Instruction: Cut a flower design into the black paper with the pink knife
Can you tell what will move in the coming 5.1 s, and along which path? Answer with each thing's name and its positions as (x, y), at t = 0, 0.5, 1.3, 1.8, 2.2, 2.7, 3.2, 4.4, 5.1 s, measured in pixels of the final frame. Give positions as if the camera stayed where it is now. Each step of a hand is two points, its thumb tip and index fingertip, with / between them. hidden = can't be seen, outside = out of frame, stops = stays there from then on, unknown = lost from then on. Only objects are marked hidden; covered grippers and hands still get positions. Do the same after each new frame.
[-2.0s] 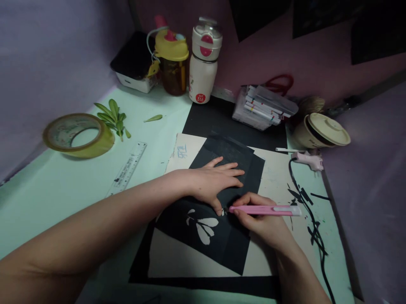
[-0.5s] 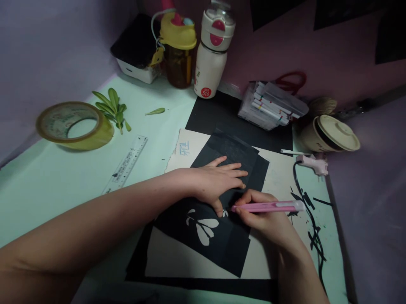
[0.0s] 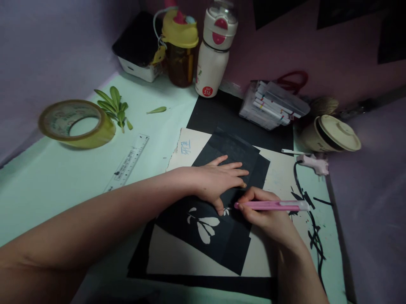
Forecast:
pink craft knife: (271, 206) (268, 207) (267, 207) (270, 206) (272, 205) (274, 215) (272, 216) (274, 213) (276, 211)
right hand: (239, 204)/(241, 208) (236, 208)/(239, 210) (236, 208)/(239, 210) (238, 206)/(242, 210) (240, 206)/(244, 209) (242, 209)/(243, 212) (240, 212)/(241, 215) (241, 207)/(244, 210) (244, 205)/(248, 209)

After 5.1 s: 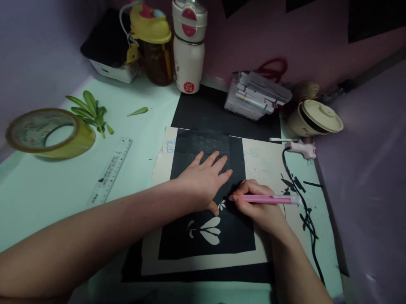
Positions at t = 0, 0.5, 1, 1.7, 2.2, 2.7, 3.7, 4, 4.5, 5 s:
pink craft knife: (264, 199) (264, 195) (272, 192) (271, 196) (271, 195) (263, 195) (262, 196) (262, 192) (260, 194) (259, 186)
black paper with flower cutouts: (208, 193) (203, 197) (205, 198) (200, 197) stops
left hand: (217, 212)/(231, 171) (220, 213)/(223, 170) (218, 212)/(231, 172) (219, 209)/(223, 165) (218, 202)/(217, 160) stops
right hand: (234, 197)/(238, 201) (233, 196)/(236, 198) (239, 192)/(241, 194) (242, 192)/(243, 188) (243, 192)/(242, 189) (241, 199)/(235, 194) (238, 196)/(232, 195) (235, 194)/(232, 191) (233, 193)/(230, 190) (232, 189)/(231, 186)

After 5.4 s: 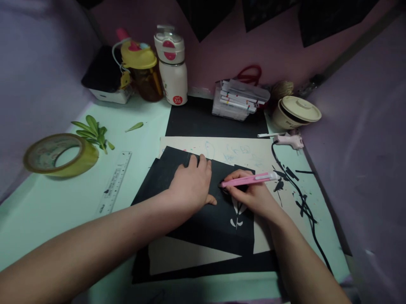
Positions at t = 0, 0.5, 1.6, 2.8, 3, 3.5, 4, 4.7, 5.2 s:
pink craft knife: (249, 180) (250, 180) (251, 179) (250, 180) (249, 180) (250, 181) (257, 183) (257, 179) (255, 187)
left hand: (215, 201)/(210, 162) (210, 197)/(215, 188) (209, 196)/(215, 189) (208, 197)/(214, 189) (208, 197)/(214, 189) (209, 197)/(215, 189) (209, 198)/(216, 189) (209, 198)/(215, 188) (200, 193)/(214, 195)
right hand: (227, 186)/(225, 184) (227, 185)/(224, 183) (229, 186)/(226, 185) (227, 185)/(225, 184) (228, 185)/(225, 184) (228, 185)/(226, 184) (231, 182)/(233, 183) (233, 178)/(231, 175) (232, 185)/(230, 181)

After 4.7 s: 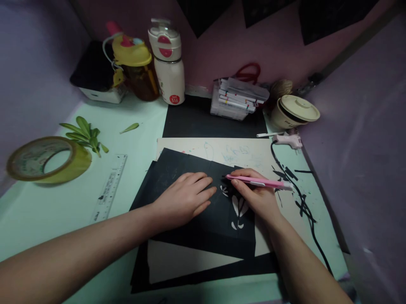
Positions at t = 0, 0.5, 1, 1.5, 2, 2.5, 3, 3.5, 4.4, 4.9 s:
pink craft knife: (258, 182) (256, 189) (250, 187) (247, 188) (246, 190) (246, 187) (246, 190) stops
left hand: (209, 201)/(215, 191) (199, 196)/(213, 197) (199, 200)/(211, 202) (203, 213)/(213, 207) (204, 214)/(213, 206) (204, 213)/(214, 207) (205, 214)/(213, 207) (206, 214)/(214, 206) (204, 214)/(214, 204) (204, 214)/(213, 201)
right hand: (233, 180)/(231, 177) (233, 188)/(230, 184) (229, 195)/(232, 194) (226, 196)/(228, 196) (224, 198)/(227, 198) (224, 193)/(230, 195) (224, 197)/(229, 198) (223, 195)/(229, 197) (223, 195)/(222, 195) (224, 194)/(225, 197)

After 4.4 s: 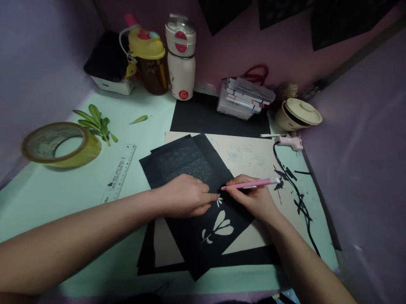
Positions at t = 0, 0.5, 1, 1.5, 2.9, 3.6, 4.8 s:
pink craft knife: (251, 184) (251, 186) (253, 189) (253, 189) (254, 193) stops
right hand: (227, 188)/(227, 188) (229, 188)/(229, 190) (229, 189)/(230, 192) stops

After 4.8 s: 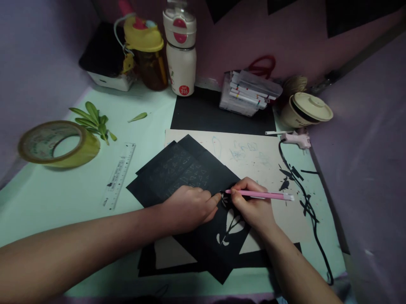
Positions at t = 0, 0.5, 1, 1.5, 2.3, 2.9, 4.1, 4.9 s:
pink craft knife: (259, 194) (255, 200) (256, 203) (257, 211) (250, 211) (248, 214) (248, 220) (254, 218)
black paper with flower cutouts: (195, 200) (192, 201) (192, 200) (192, 199) (190, 204) (193, 211) (197, 210) (197, 211)
right hand: (232, 190)/(234, 195) (228, 194)/(224, 192) (231, 196)/(226, 195) (231, 196)/(229, 203) (226, 195)/(225, 199) (225, 195)/(224, 198) (227, 197)/(225, 203) (229, 199)/(227, 200)

